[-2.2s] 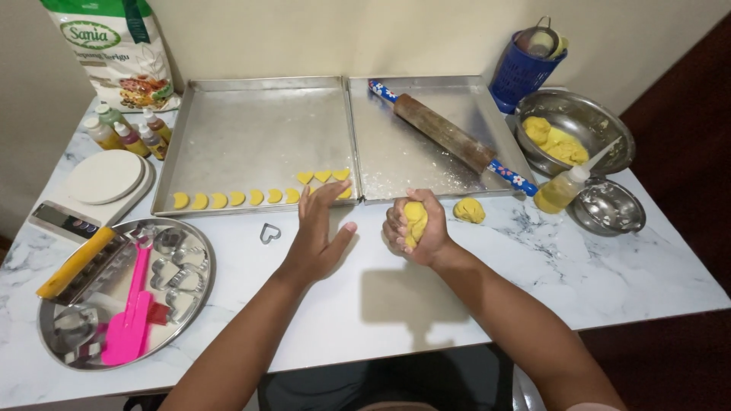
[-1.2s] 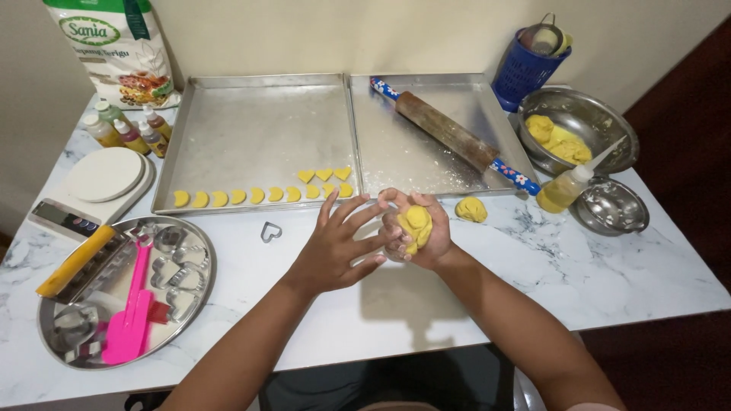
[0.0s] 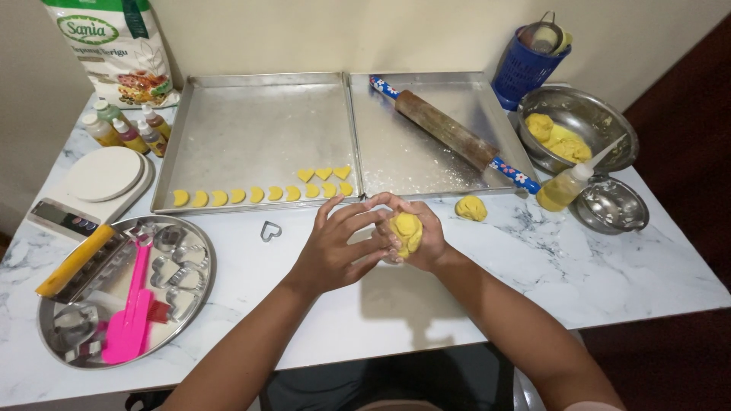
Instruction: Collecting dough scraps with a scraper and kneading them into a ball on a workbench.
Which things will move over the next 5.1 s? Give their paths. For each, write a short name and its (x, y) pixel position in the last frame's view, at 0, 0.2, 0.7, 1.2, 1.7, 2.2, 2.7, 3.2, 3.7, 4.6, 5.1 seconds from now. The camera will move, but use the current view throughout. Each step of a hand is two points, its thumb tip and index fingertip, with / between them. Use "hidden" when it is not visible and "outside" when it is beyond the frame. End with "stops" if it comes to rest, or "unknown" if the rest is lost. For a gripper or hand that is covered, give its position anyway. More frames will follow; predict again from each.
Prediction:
large lump of yellow dough: (407, 232) (406, 232) (399, 236) (398, 237) (397, 238) (396, 236) (382, 213) (381, 225) (381, 227) (372, 214) (370, 213)
left hand: (385, 259)/(387, 243) (384, 260)/(387, 251) (381, 258)/(381, 248) (382, 255)/(379, 250) (380, 252)/(378, 248) (384, 252)/(371, 250) (378, 240)/(365, 205) (388, 255)/(381, 205) (386, 257)/(382, 210) (362, 226)/(361, 192) (357, 219)/(358, 190)
right hand: (406, 201)/(370, 206) (405, 202)/(369, 207) (396, 209)/(369, 208) (394, 212)/(369, 208) (395, 211)/(371, 208) (393, 214)/(372, 210) (400, 229)/(378, 189) (391, 224)/(372, 210) (386, 220)/(370, 223) (382, 222)/(372, 192) (386, 232)/(370, 190)

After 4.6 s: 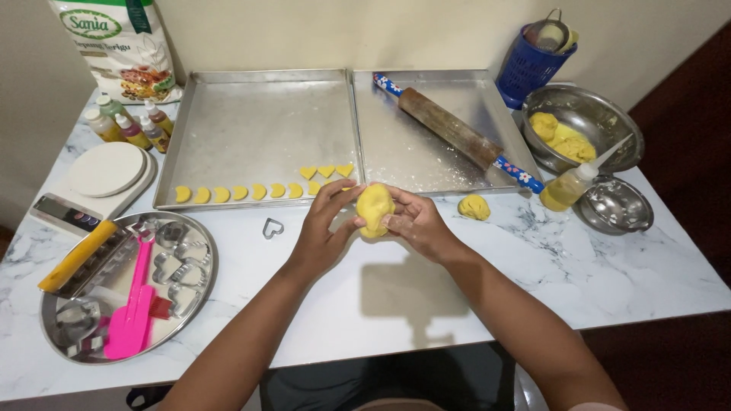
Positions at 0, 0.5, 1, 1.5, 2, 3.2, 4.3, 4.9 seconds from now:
left hand: (365, 222)/(364, 188) (359, 216)/(360, 187) (369, 233)/(368, 188) (376, 241)/(372, 192) (367, 233)/(364, 191) (355, 220)/(354, 212) (357, 224)/(354, 214) (354, 226)/(355, 214)

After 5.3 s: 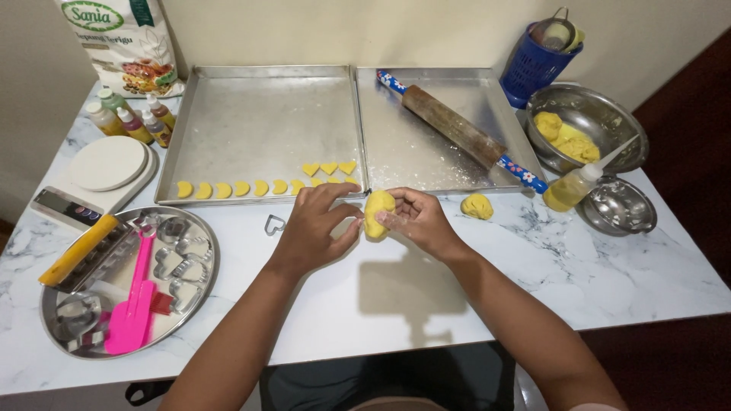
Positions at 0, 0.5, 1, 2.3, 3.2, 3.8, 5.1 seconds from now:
large lump of yellow dough: (378, 213) (377, 216) (379, 215) (382, 212) (412, 199) (413, 202) (425, 218)
left hand: (358, 225)/(357, 216) (361, 227)/(356, 220) (357, 224)/(356, 216) (352, 209)/(357, 207) (374, 248)/(374, 244) (295, 177)/(315, 175) (375, 237)/(379, 226)
right hand: (380, 217)/(378, 199) (378, 219)/(376, 201) (381, 216)/(377, 200) (389, 204)/(382, 200) (429, 171)/(399, 182) (423, 169)/(400, 189) (427, 181)/(421, 214)

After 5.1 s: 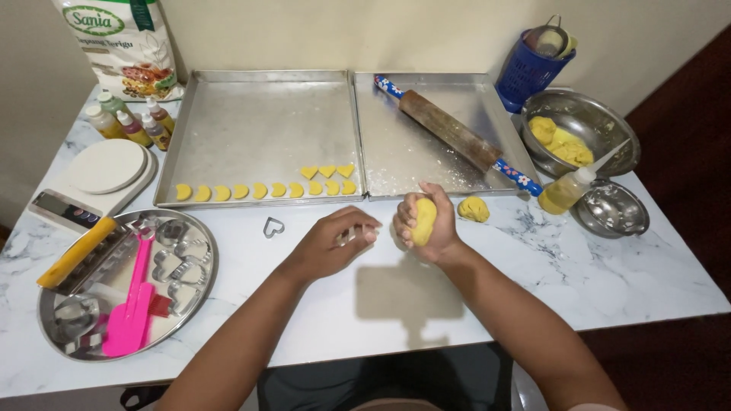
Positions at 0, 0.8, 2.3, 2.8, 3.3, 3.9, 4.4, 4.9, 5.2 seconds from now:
large lump of yellow dough: (423, 220) (303, 212) (353, 209) (326, 198) (337, 215) (336, 233) (329, 237) stops
left hand: (373, 239)/(378, 228) (291, 182)/(305, 195) (369, 227)/(355, 185) (327, 194)/(330, 172) (354, 233)/(354, 196) (286, 186)/(292, 150) (303, 182)/(312, 165) (325, 239)/(322, 223) (330, 249)/(330, 228)
right hand: (424, 184)/(419, 216) (430, 181)/(381, 185) (457, 178)/(406, 172) (458, 174)/(406, 174) (387, 198)/(360, 203) (336, 249)/(329, 215) (331, 247)/(324, 224) (341, 240)/(331, 219) (342, 249)/(334, 233)

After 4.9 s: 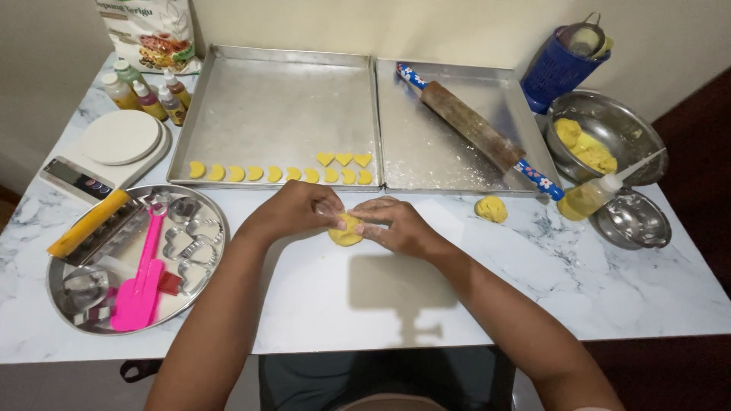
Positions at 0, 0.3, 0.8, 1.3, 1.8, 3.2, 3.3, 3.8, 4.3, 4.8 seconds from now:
left hand: (341, 228)/(339, 211) (346, 238)/(346, 218) (346, 248)/(332, 211) (348, 247)/(342, 216) (342, 222)/(338, 207) (344, 221)/(333, 210) (344, 217)/(336, 205) (345, 222)/(334, 212) (338, 233)/(326, 209) (331, 242)/(324, 214)
right hand: (357, 230)/(348, 209) (357, 240)/(350, 223) (359, 245)/(353, 230) (358, 249)/(350, 231) (352, 260)/(350, 231) (355, 251)/(356, 223) (356, 250)/(357, 223) (362, 250)/(355, 234) (358, 256)/(357, 237) (354, 264)/(348, 241)

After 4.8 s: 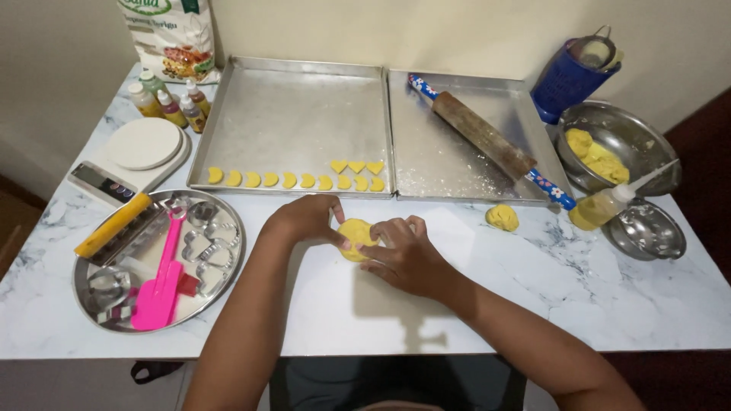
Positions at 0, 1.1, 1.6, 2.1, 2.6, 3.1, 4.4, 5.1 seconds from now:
large lump of yellow dough: (356, 240) (357, 243) (356, 242) (356, 244) (358, 242) (373, 228) (370, 226) (364, 243)
left hand: (343, 251)/(337, 223) (354, 246)/(357, 219) (352, 246)/(354, 222) (350, 234)/(352, 223) (359, 238)/(358, 216) (371, 222)/(377, 209) (327, 156)/(329, 148) (353, 227)/(359, 219)
right hand: (365, 273)/(360, 251) (372, 265)/(362, 244) (368, 262)/(363, 232) (372, 261)/(362, 232) (383, 238)/(379, 217) (377, 236)/(377, 217) (374, 238)/(375, 219) (378, 274)/(363, 247)

